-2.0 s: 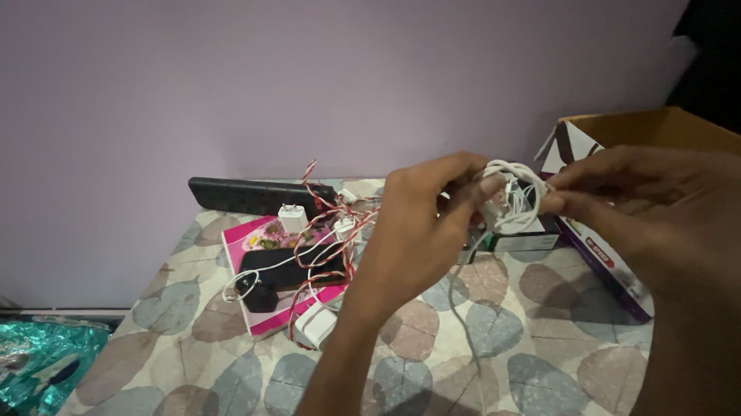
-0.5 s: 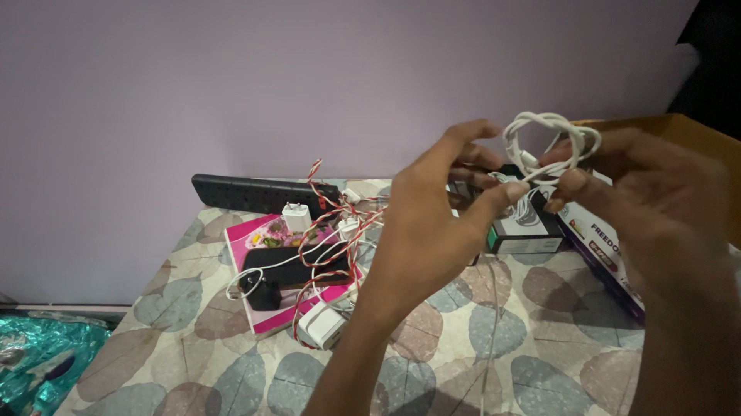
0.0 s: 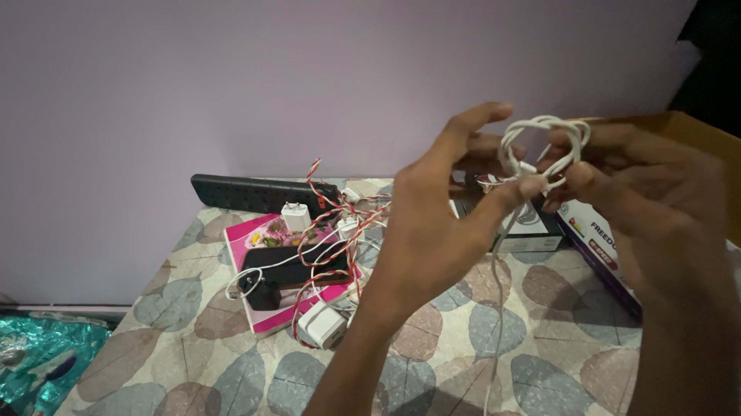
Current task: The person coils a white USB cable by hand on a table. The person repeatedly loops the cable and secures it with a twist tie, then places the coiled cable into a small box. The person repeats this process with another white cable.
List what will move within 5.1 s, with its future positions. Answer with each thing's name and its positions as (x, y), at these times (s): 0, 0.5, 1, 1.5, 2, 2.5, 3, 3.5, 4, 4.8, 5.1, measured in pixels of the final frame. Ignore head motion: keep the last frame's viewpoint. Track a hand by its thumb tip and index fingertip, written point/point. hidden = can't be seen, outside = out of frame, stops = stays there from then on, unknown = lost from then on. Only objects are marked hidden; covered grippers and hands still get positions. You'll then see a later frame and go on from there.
white USB cable: (542, 155) (513, 183) (506, 167) (488, 183) (493, 184) (515, 182) (509, 183) (508, 183) (507, 182) (498, 185) (508, 191)
left hand: (535, 188)/(505, 112) (515, 175)/(503, 168) (491, 153)/(488, 153) (499, 170)/(496, 162) (484, 160)/(498, 149) (500, 159)/(528, 145) (515, 162)/(520, 144) (534, 181)/(515, 157) (490, 161)/(510, 149) (515, 185)/(508, 181) (515, 192)/(517, 174)
right hand: (572, 173)/(557, 146) (535, 195)/(520, 168) (523, 196)/(511, 171) (516, 201)/(516, 154) (524, 195)/(512, 157) (536, 180)/(523, 154) (514, 185)/(523, 141) (507, 187)/(507, 144) (530, 183)/(541, 126) (524, 191)/(499, 145) (516, 198)/(524, 126)

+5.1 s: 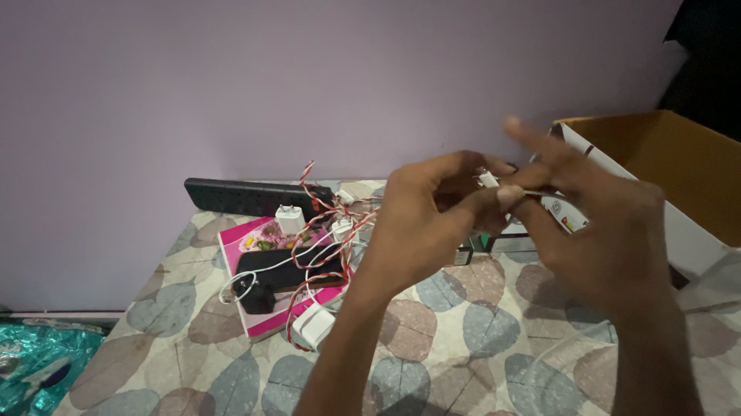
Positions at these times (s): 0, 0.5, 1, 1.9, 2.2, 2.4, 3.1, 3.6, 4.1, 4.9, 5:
white USB cable: (498, 191) (487, 182) (488, 186) (493, 186) (490, 170) (495, 169) (494, 192) (489, 191) (456, 168) (491, 165) (495, 168)
left hand: (504, 191)/(507, 173) (478, 163)/(483, 158) (481, 159)/(487, 163) (473, 143)/(487, 150) (461, 136)/(470, 136) (466, 146)/(476, 149) (495, 176)/(492, 181) (478, 160)/(483, 159) (438, 135)/(440, 133) (482, 147)/(480, 144) (494, 154)/(489, 147)
right hand: (506, 198)/(511, 126) (512, 190)/(505, 145) (508, 186)/(499, 154) (516, 169)/(506, 164) (507, 198)/(488, 183) (511, 174)/(511, 177) (507, 181)/(510, 172) (504, 175)/(514, 160) (521, 187)/(510, 174) (516, 187)/(507, 172) (521, 185)/(510, 164)

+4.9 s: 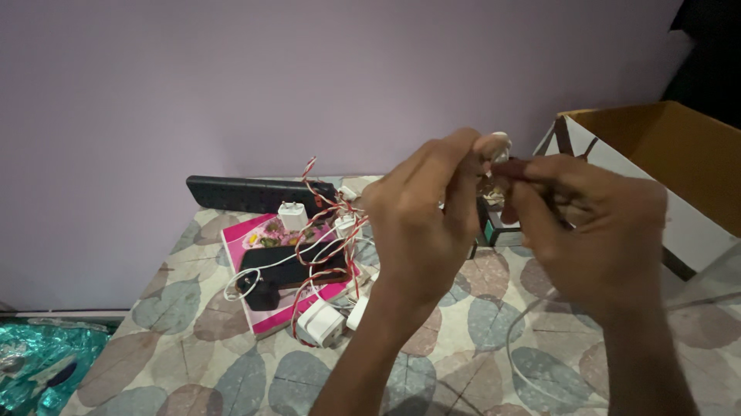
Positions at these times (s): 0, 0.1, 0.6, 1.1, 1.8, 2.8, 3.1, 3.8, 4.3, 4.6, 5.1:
white USB cable: (493, 158) (497, 162) (524, 171) (542, 178) (531, 172) (466, 150) (452, 135) (476, 194) (469, 190) (455, 168) (470, 181)
left hand: (484, 140)/(482, 137) (496, 147)/(491, 140) (496, 161)/(505, 145) (509, 164)/(519, 148) (502, 152)/(504, 139) (453, 134)/(460, 126) (432, 122)/(443, 114) (485, 158)/(485, 172) (474, 157)/(475, 157) (460, 135)/(450, 136) (482, 156)/(472, 153)
right hand: (518, 180)/(509, 165) (523, 179)/(511, 157) (544, 153)/(581, 114) (550, 171)/(557, 158) (551, 187)/(531, 160) (488, 202)/(517, 118) (504, 186)/(521, 143) (530, 175)/(537, 168) (514, 174)/(517, 164) (521, 183)/(514, 158) (535, 168)/(536, 155)

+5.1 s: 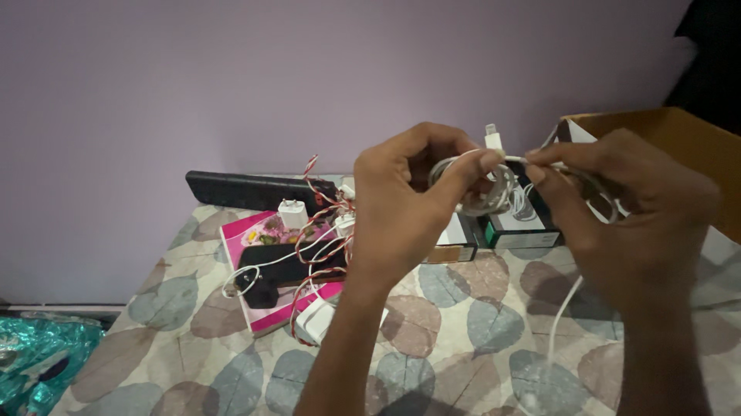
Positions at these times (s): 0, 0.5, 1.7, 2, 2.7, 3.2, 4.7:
white USB cable: (475, 181) (497, 167) (511, 169) (510, 181) (501, 179) (501, 184) (504, 173)
left hand: (487, 156)/(478, 153) (478, 150)/(476, 144) (500, 160)/(506, 144) (500, 166)/(510, 157) (486, 166)/(491, 161) (503, 165)/(500, 162) (489, 159)/(497, 155)
right hand: (540, 170)/(541, 157) (509, 183)/(519, 146) (541, 166)/(541, 149) (533, 162)/(525, 153) (513, 178)/(508, 154) (520, 171)/(511, 166) (516, 182)/(517, 140)

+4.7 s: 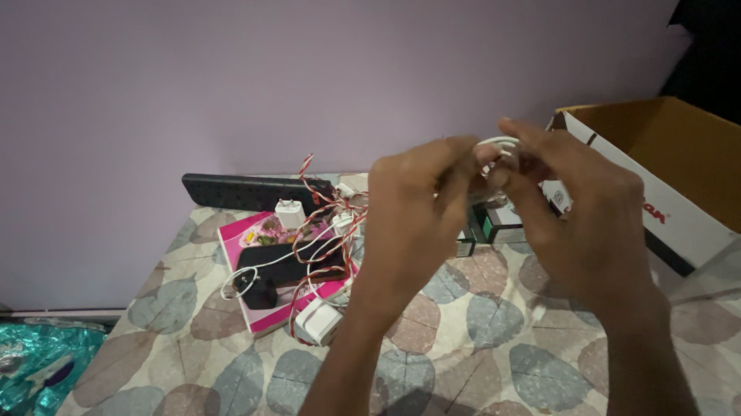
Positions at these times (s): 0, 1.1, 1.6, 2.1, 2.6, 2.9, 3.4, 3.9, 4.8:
white USB cable: (494, 165) (491, 165) (502, 182) (490, 154) (491, 168) (496, 164) (484, 168) (499, 176) (498, 156)
left hand: (478, 151)/(487, 146) (477, 136)/(487, 128) (487, 164)/(508, 139) (467, 138)/(465, 128) (493, 159)/(491, 138) (490, 175)/(480, 138) (474, 159)/(458, 148) (491, 177)/(490, 154) (470, 141)/(475, 124)
right hand: (507, 174)/(506, 130) (531, 157)/(508, 177) (522, 166)/(507, 168) (497, 170)/(503, 133) (530, 154)/(514, 134) (535, 153)/(524, 134) (505, 168)/(505, 154) (530, 160)/(530, 145) (504, 159)/(521, 103)

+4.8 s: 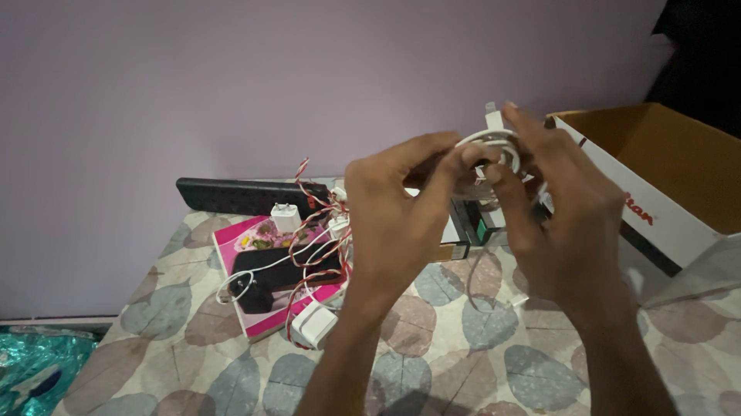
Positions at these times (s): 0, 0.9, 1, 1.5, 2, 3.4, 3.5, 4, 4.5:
white USB cable: (489, 162) (491, 184) (498, 181) (487, 168) (506, 172) (498, 171) (498, 167) (490, 181) (495, 171)
left hand: (461, 147)/(466, 130) (484, 174)/(492, 150) (480, 171)/(491, 150) (481, 152)/(482, 134) (495, 169)/(506, 135) (471, 165)/(478, 146) (466, 160)/(476, 141) (477, 166)/(475, 160) (469, 158)/(471, 151)
right hand: (495, 164)/(510, 110) (517, 164)/(550, 125) (523, 164)/(556, 133) (507, 152)/(521, 141) (527, 156)/(531, 144) (503, 157)/(501, 133) (504, 172)/(507, 135) (501, 175)/(489, 157) (512, 170)/(499, 155)

